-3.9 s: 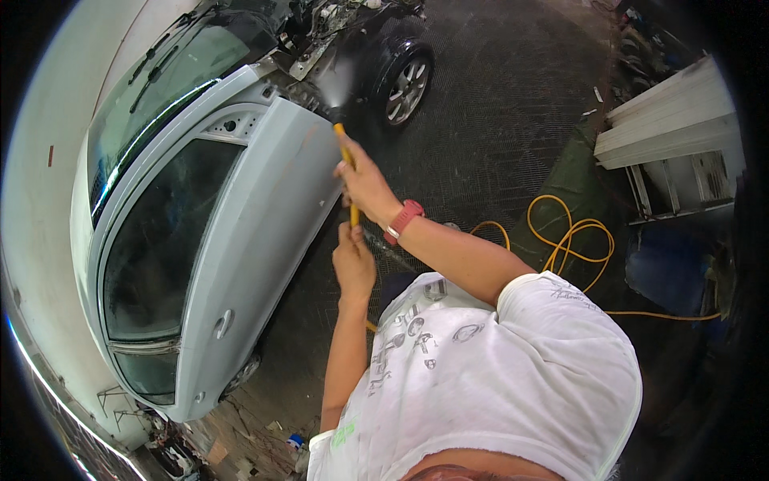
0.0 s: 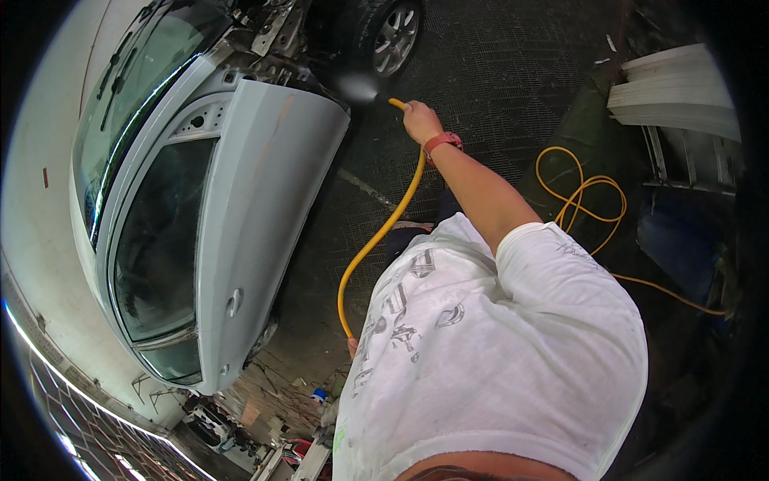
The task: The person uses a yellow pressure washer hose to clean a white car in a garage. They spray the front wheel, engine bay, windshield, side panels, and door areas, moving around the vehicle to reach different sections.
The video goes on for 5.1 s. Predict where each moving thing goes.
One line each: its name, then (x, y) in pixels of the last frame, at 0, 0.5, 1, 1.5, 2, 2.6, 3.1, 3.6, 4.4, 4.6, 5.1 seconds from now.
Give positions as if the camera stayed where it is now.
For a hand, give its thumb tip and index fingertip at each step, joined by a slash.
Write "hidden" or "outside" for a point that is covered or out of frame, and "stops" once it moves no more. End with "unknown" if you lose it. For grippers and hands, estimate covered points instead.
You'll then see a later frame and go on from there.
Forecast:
yellow pressure washer hose with black nozzle: (394, 218) (359, 194) (364, 158) (353, 148) (362, 144) (366, 154) (262, 187) (175, 305) (177, 306) (189, 285) (238, 232)
right hand: (408, 102)/(408, 106) (371, 54)/(367, 52) outside outside outside outside (104, 104)/(99, 92) (53, 258)/(50, 242) (67, 246)/(63, 231) (75, 187)/(72, 172) (152, 41)/(154, 19)

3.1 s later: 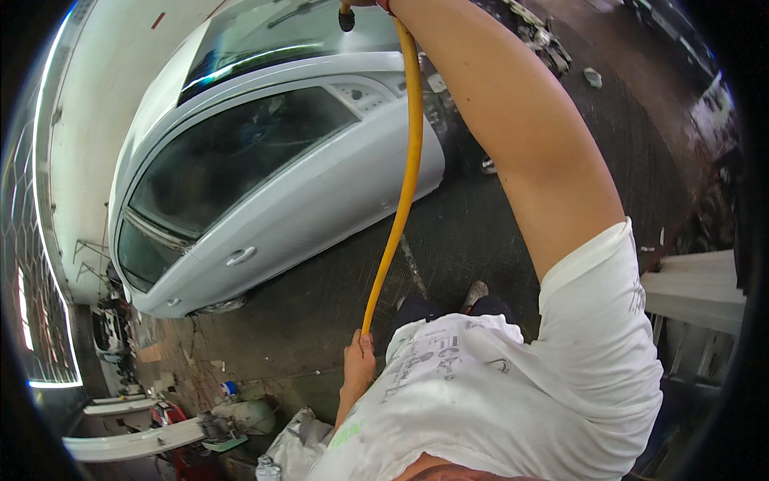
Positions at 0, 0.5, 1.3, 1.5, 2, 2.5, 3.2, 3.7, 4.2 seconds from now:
yellow pressure washer hose with black nozzle: (411, 180) (252, 203) (230, 209) (260, 202) (344, 197) (341, 224) (347, 257) (383, 301) (352, 300)
left hand: (364, 335)/(368, 339) (307, 348)/(315, 351) (255, 319)/(263, 320) (262, 314)/(269, 315) (287, 303)/(292, 305) (298, 315)/(302, 313) (304, 323)/(311, 321) (328, 360)/(330, 363) (349, 387)/(351, 385)
right hand: (352, 10)/outside (175, 53)/(185, 40) (179, 67)/(187, 53) (237, 36)/(245, 23) (393, 9)/outside (291, 74)/(299, 67) (357, 91)/(372, 86) (374, 180)/(381, 172) (227, 200)/(234, 189)

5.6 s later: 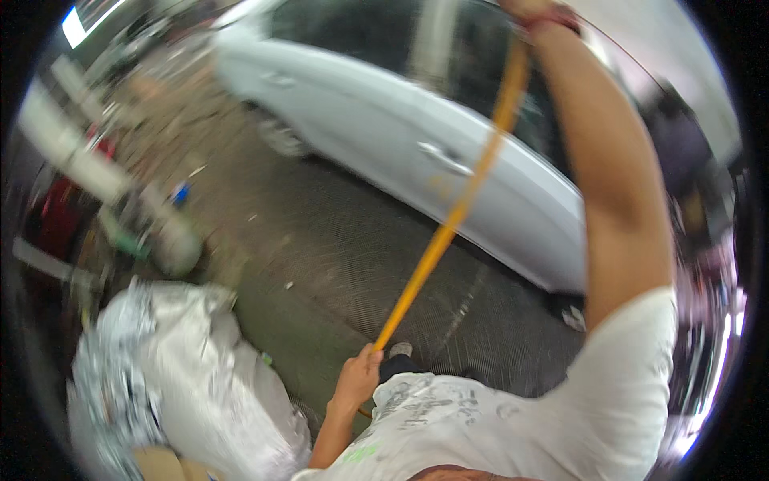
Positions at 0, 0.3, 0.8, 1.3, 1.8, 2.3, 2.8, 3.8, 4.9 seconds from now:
yellow pressure washer hose with black nozzle: (463, 207) (461, 237) (490, 251) (508, 309) (519, 312) (515, 309) (503, 340) (486, 367) (435, 360)
left hand: (382, 350)/(379, 348) (368, 351)/(366, 348) (387, 351)/(384, 347) (397, 365)/(393, 362) (399, 361)/(395, 357) (400, 365)/(395, 362) (410, 365)/(404, 365) (395, 392)/(387, 391) (356, 415)/(356, 411)
right hand: outside (495, 27)/(501, 24) (546, 34)/(545, 30) (626, 192)/(622, 185) (632, 181)/(630, 171) (630, 198)/(624, 181) (624, 314)/(629, 301) (590, 352)/(588, 348) (577, 267)/(576, 261)

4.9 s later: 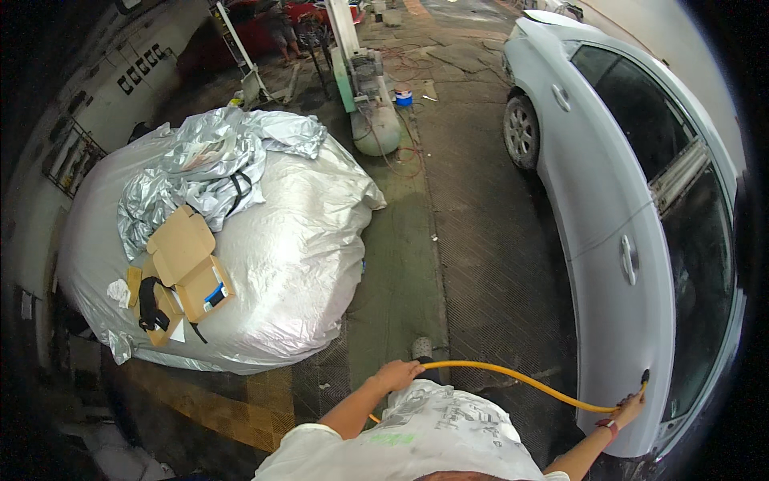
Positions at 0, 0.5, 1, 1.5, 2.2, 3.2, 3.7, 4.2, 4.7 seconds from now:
yellow pressure washer hose with black nozzle: (519, 376) (532, 323) (503, 257) (488, 197) (472, 164) (470, 136) (467, 136) stops
left hand: (422, 370)/(418, 368) (424, 335)/(421, 337) (406, 279)/(402, 287) (407, 224)/(403, 239) (405, 169)/(403, 181) (409, 140)/(408, 153) (406, 141)/(405, 154) stops
right hand: (641, 392)/(641, 389) (675, 313)/(674, 312) (620, 256)/(616, 257) (591, 194)/(585, 197) (578, 194)/(571, 198) (570, 154)/(564, 158) (568, 149)/(562, 154) stops

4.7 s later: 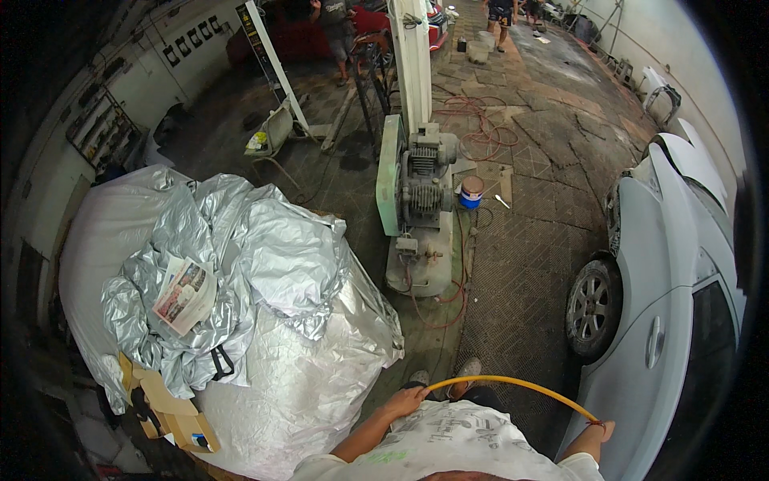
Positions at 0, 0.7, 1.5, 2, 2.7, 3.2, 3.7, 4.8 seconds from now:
yellow pressure washer hose with black nozzle: (514, 380) (513, 382) (514, 380) (515, 384) (506, 431) outside outside hidden
left hand: (428, 390)/(424, 393) (427, 392)/(422, 395) (426, 389)/(421, 391) (424, 389)/(418, 391) (411, 397)/(406, 398) (449, 448)/(442, 440) outside outside
right hand: (610, 421)/(603, 421) (608, 424)/(601, 423) (607, 422)/(599, 423) (605, 429)/(598, 427) (583, 480)/(586, 474) unknown

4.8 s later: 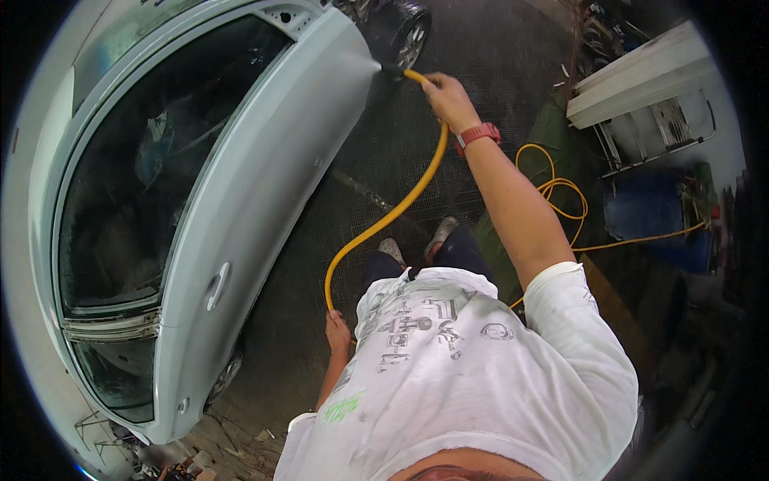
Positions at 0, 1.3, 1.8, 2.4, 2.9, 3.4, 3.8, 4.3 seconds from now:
yellow pressure washer hose with black nozzle: (394, 213) (455, 58) (479, 44) (543, 43) (552, 39) (504, 18) (489, 30) (495, 23)
left hand: (332, 311)/(340, 316) (437, 189)/(426, 201) (457, 48)/(433, 39) (553, 5)/(539, 7) (557, 16)/(546, 13) (533, 2)/outside (528, 133)/(528, 146) (534, 152)/(535, 162)
right hand: (424, 85)/(423, 88) outside outside (490, 3)/outside (505, 0)/outside outside outside outside

